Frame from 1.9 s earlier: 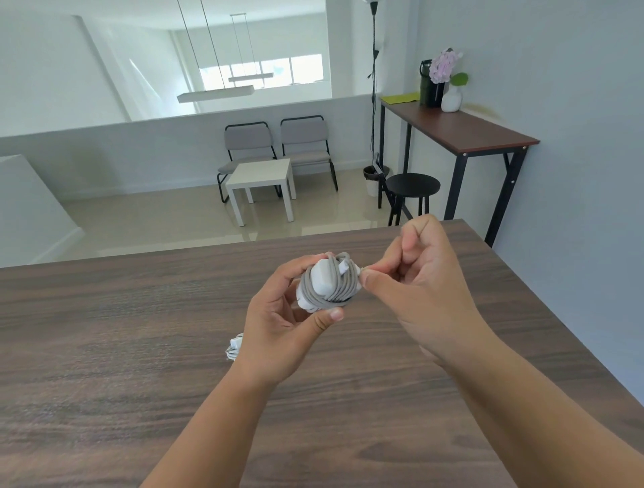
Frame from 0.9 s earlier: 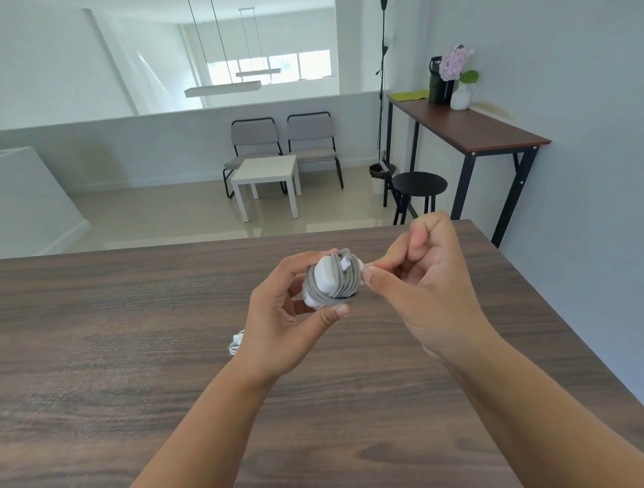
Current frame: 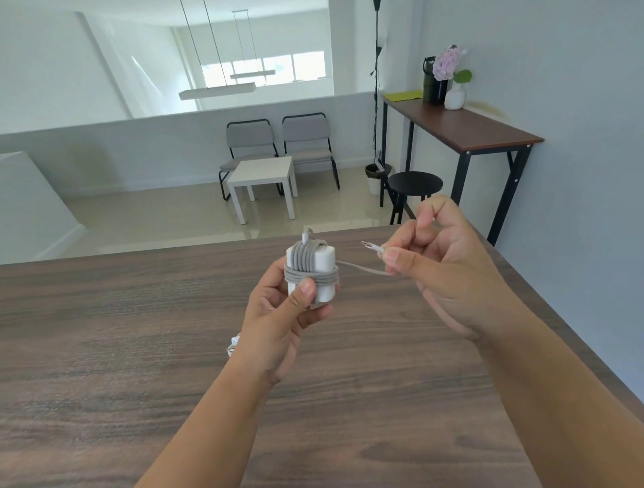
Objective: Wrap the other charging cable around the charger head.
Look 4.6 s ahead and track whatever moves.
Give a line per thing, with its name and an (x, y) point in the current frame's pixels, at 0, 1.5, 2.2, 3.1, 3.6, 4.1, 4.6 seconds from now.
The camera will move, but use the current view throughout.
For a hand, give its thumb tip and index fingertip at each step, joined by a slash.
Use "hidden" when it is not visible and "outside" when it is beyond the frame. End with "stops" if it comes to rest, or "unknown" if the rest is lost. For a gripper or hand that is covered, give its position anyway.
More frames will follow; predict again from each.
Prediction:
white charger with grey wrapped cable: (311, 270) (325, 291) (332, 289) (339, 305) (341, 310) (349, 305) (340, 296)
left hand: (317, 282)/(317, 255) (347, 309)/(327, 283) (351, 309)/(334, 257) (351, 326)/(349, 278) (355, 332)/(353, 280) (363, 325)/(356, 275) (356, 313)/(346, 267)
right hand: (382, 256)/(417, 227) (359, 278)/(354, 259) (365, 280)/(355, 276) (367, 296)/(385, 268) (365, 299)/(389, 273) (383, 291)/(393, 246) (365, 291)/(358, 287)

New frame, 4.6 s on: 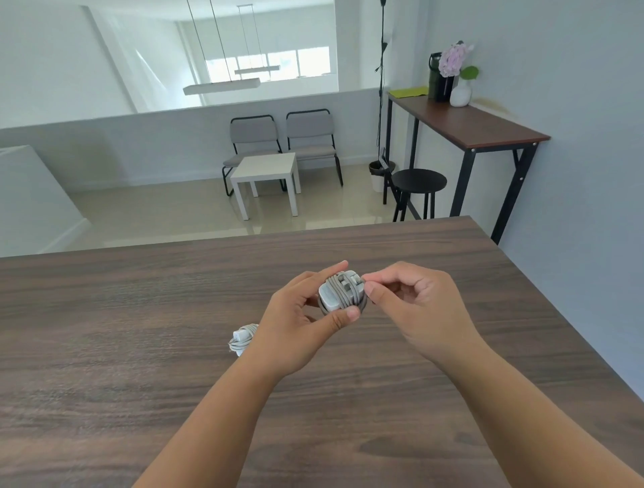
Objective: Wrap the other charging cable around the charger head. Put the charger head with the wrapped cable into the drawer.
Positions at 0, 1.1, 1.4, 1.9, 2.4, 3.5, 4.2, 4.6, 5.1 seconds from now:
white charger with grey wrapped cable: (342, 292) (287, 372) (286, 374) (289, 357) stops
left hand: (357, 309)/(348, 263) (274, 372)/(267, 363) (273, 375)/(266, 364) (256, 402)/(249, 391) outside outside outside outside outside
right hand: (366, 287)/(359, 283) (305, 370)/(300, 359) (301, 372)/(300, 359) (305, 368)/(313, 350) (214, 477)/(204, 470) outside outside outside outside

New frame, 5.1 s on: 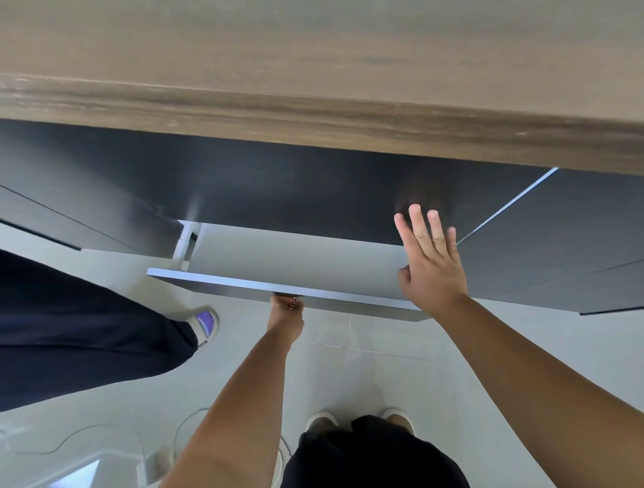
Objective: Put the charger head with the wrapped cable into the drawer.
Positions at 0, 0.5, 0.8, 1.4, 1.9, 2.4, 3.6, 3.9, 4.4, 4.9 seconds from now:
white charger with grey wrapped cable: outside outside outside outside outside outside outside (476, 297) (389, 294) (371, 304)
white charger with pale wrapped cable: outside outside outside outside outside outside (575, 162) (344, 295) (340, 289) (350, 301)
dark drawer with white interior: (294, 295) (292, 317) stops
left hand: (298, 305)/(291, 301) (298, 333)/(288, 325) (314, 359)/(304, 331) unknown
right hand: (414, 270)/(404, 216) (418, 271)/(406, 218) (436, 285)/(422, 236) unknown

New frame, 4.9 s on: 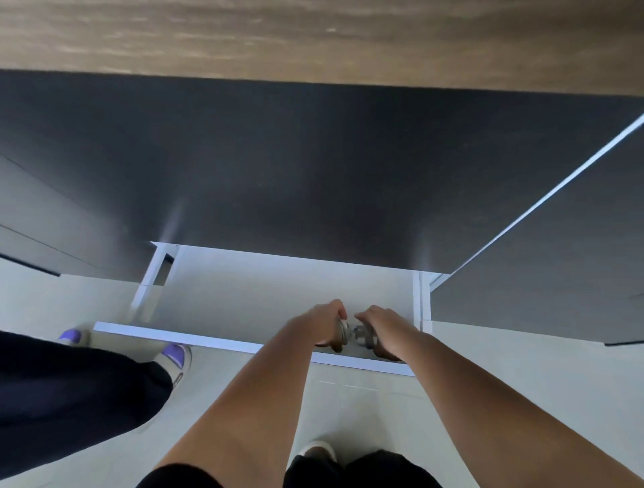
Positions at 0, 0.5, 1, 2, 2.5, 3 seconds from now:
white charger with grey wrapped cable: (365, 335) (368, 339) (381, 336) (381, 336) hidden hidden
dark drawer with white interior: (264, 348) (264, 348) (273, 353) (284, 285) (292, 271) (288, 270)
left hand: (338, 350)/(344, 320) (332, 343)/(344, 323) (261, 338)/(264, 330) (265, 288)/(269, 279) (276, 271)/(274, 261) (270, 263)/(268, 251)
right hand: (366, 337)/(355, 314) (377, 342)/(357, 315) (449, 373)/(433, 363) (438, 306)/(426, 301) (448, 268)/(427, 272) (448, 269)/(432, 268)

